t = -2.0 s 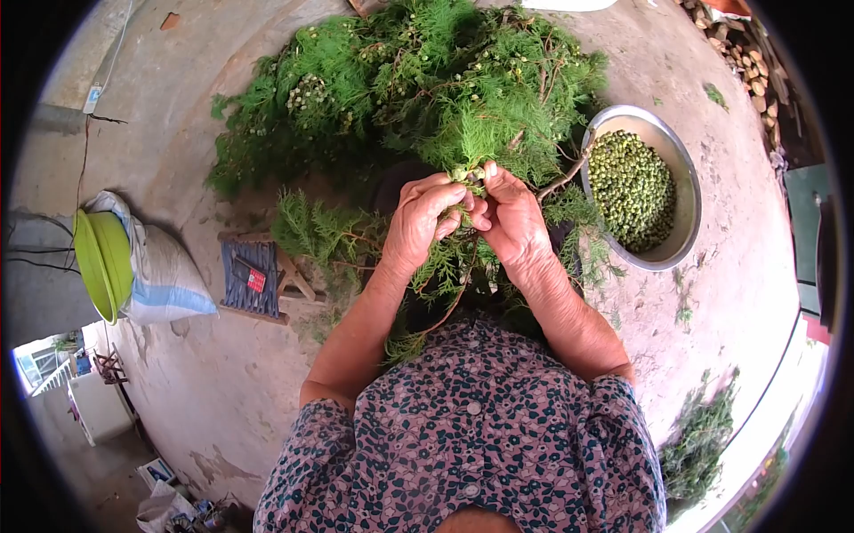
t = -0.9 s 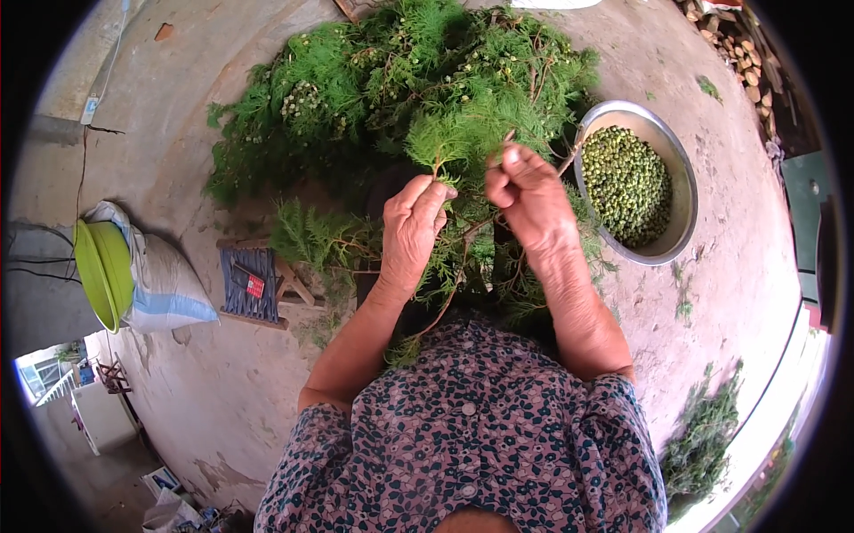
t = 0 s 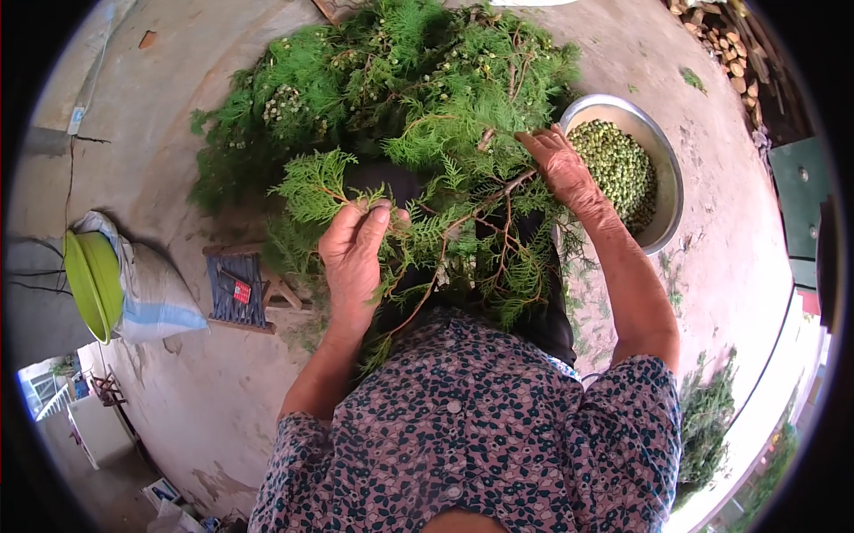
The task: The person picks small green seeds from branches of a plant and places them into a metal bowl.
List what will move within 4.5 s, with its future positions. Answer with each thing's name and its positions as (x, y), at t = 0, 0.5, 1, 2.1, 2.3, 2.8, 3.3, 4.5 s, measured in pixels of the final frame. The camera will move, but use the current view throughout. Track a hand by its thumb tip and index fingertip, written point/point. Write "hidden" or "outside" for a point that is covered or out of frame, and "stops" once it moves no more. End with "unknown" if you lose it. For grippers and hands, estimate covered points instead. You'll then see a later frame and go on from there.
long cypress branch: (454, 224) (458, 126) outside outside outside outside (623, 3) hidden
left hand: (384, 210)/(387, 202) (260, 172)/(236, 142) (321, 149)/(317, 127) (405, 147)/(423, 132) (416, 144)/(434, 131) (422, 147)/(438, 130) (423, 145)/(439, 133) (313, 136)/(327, 120)
right hand: (543, 157)/(524, 130) (592, 133)/(575, 110) (594, 100)/(591, 110) (605, 89)/(574, 96) (604, 97)/(573, 107) (588, 104)/(558, 116) (611, 129)/(590, 147) (711, 280)/(710, 278)

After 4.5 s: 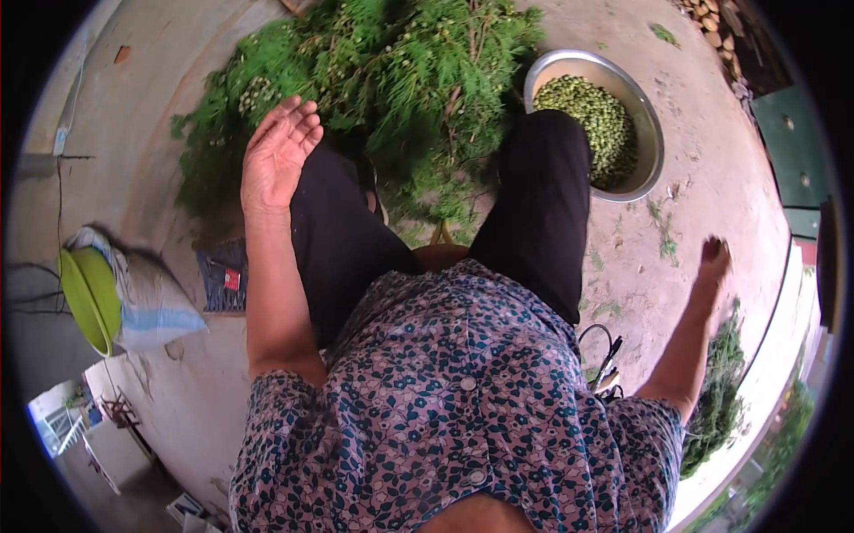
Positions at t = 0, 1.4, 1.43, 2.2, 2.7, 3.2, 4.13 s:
large bundle of cypress branches: (447, 80) (456, 49) (456, 45) (466, 55) (446, 38) (410, 6) (416, 32)
left hand: (282, 118)/(296, 99) (298, 34)/(302, 32) (299, 32)/(303, 30) (313, 24)/(319, 20) (327, 21)/(333, 18) (359, 23)/(355, 20) (348, 42)/(347, 36)
right hand: (721, 240)/(720, 239) (443, 73)/(458, 78) (433, 75)/(447, 78) (496, 63)/(501, 76) (477, 51)/(484, 51) (455, 60)/(468, 49) (515, 11)/outside

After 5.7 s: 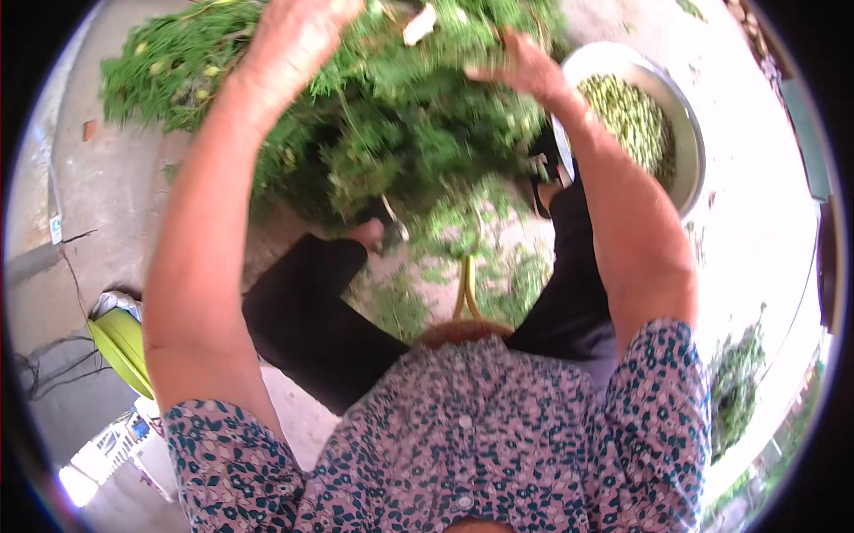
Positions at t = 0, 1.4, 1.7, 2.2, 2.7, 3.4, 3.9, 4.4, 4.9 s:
large bundle of cypress branches: (427, 113) (419, 66) (422, 77) (442, 96) stops
forked cypress sprig with seeds: (220, 60) (324, 64) (321, 91) (274, 111) (345, 144) (403, 172) (360, 198) (383, 193) (386, 199)
left hand: (372, 13)/(343, 20) (363, 119)/(358, 124) (342, 159)/(345, 155) (280, 171)/(284, 172) (396, 222)/(393, 213) (426, 210)/(425, 207) (377, 219)/(382, 204) (375, 211)/(392, 185) (380, 236)/(404, 213)
right hand: (462, 67)/(485, 40) (440, 83)/(451, 78) (447, 63)/(471, 56) (469, 44)/(486, 17) (374, 173)/(392, 188) (465, 256)/(470, 249) (412, 311)/(400, 290) (430, 217)/(416, 203) (534, 147)/(527, 142)

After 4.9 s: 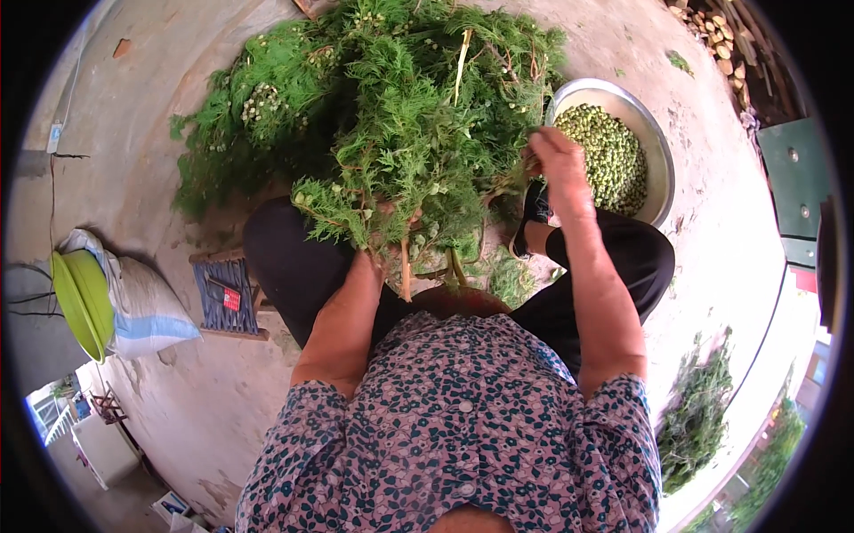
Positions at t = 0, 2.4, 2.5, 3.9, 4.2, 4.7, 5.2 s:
forked cypress sprig with seeds: (394, 173) (412, 161) (413, 164) (400, 179) (405, 173) (394, 180) (393, 181)
left hand: (383, 204)/(406, 191) (409, 198)/(419, 192) (409, 201)/(420, 193) (426, 255)/(429, 252) (430, 254)/(434, 255) (414, 253)/(421, 253) (417, 253)/(422, 256)
right hand: (532, 135)/(527, 132) (469, 225)/(460, 214) (464, 231)/(454, 216) (430, 239)/(428, 228) (440, 228)/(441, 222) (486, 198)/(485, 202) (439, 232)/(434, 221)

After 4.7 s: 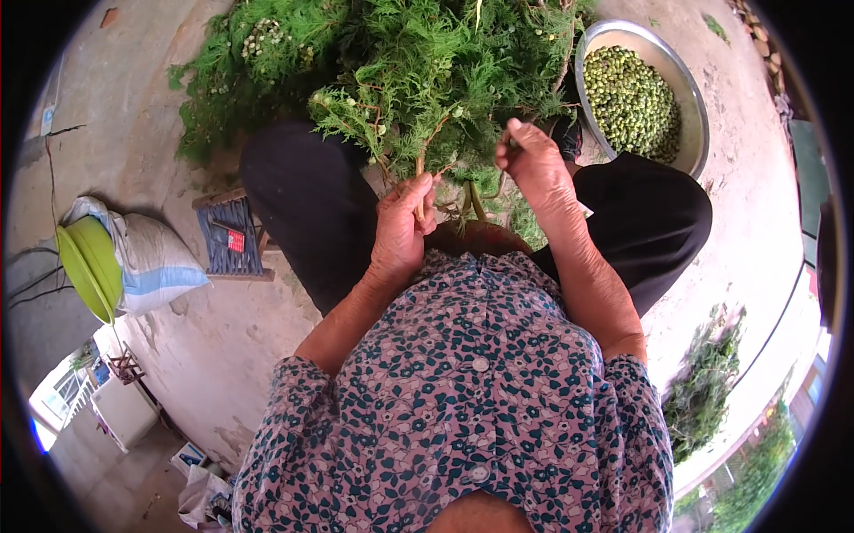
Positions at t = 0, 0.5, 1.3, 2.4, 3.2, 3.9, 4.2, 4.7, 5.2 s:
forked cypress sprig with seeds: (403, 104) (402, 105) (407, 105) (409, 104) (410, 105) (409, 108) (411, 108) (419, 113) (426, 113)
left hand: (426, 184)/(434, 184) (430, 184)/(436, 188) (431, 189)/(430, 191) (422, 182)/(429, 187) (419, 178)/(428, 186) (419, 185)/(429, 192) (421, 186)/(430, 192) (418, 192)/(397, 178) (436, 203)/(438, 194)
right hand: (509, 126)/(507, 130) (455, 162)/(449, 149) (450, 161)/(451, 158) (450, 170)/(450, 171) (448, 167)/(443, 160) (481, 139)/(481, 145) (473, 143)/(475, 152) (496, 141)/(501, 150) (495, 128)/(501, 137)

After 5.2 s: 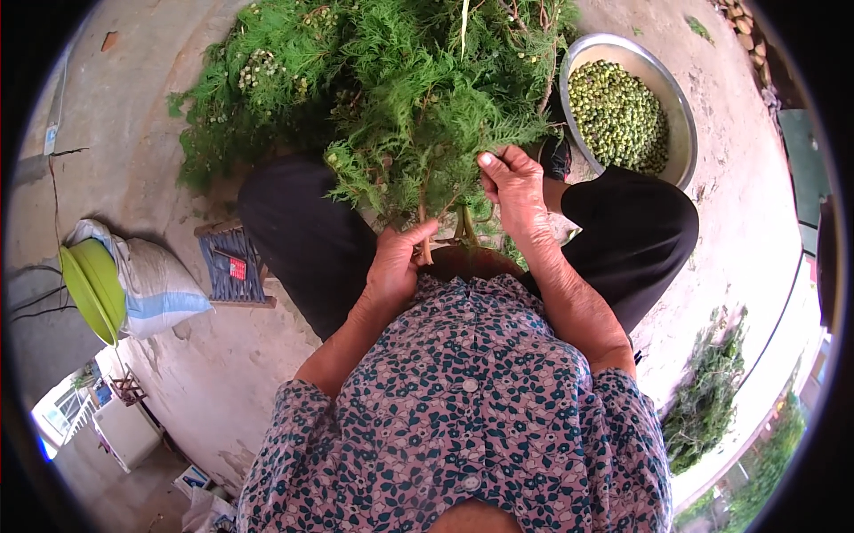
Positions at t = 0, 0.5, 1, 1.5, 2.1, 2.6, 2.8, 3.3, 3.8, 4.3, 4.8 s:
handful of green seeds: hidden (506, 172) (481, 173) (528, 189) (558, 157) hidden hidden hidden hidden hidden hidden
left hand: (429, 231)/(431, 221) (411, 222)/(417, 224) (410, 225)/(414, 224) (412, 220)/(418, 217) (415, 231)/(415, 218) (403, 217)/(408, 218) (409, 220)/(414, 218) (413, 216)/(417, 200) (423, 219)/(427, 209) stops
right hand: (483, 155)/(489, 164) (512, 147)/(509, 149) (473, 155)/(466, 136) (514, 177)/(519, 160) (575, 145)/(558, 140) (664, 144)/(615, 127) (602, 143)/(575, 146) (525, 169)/(521, 161) (464, 148)/(466, 140) (493, 125)/(495, 123) (443, 159)/(441, 147)

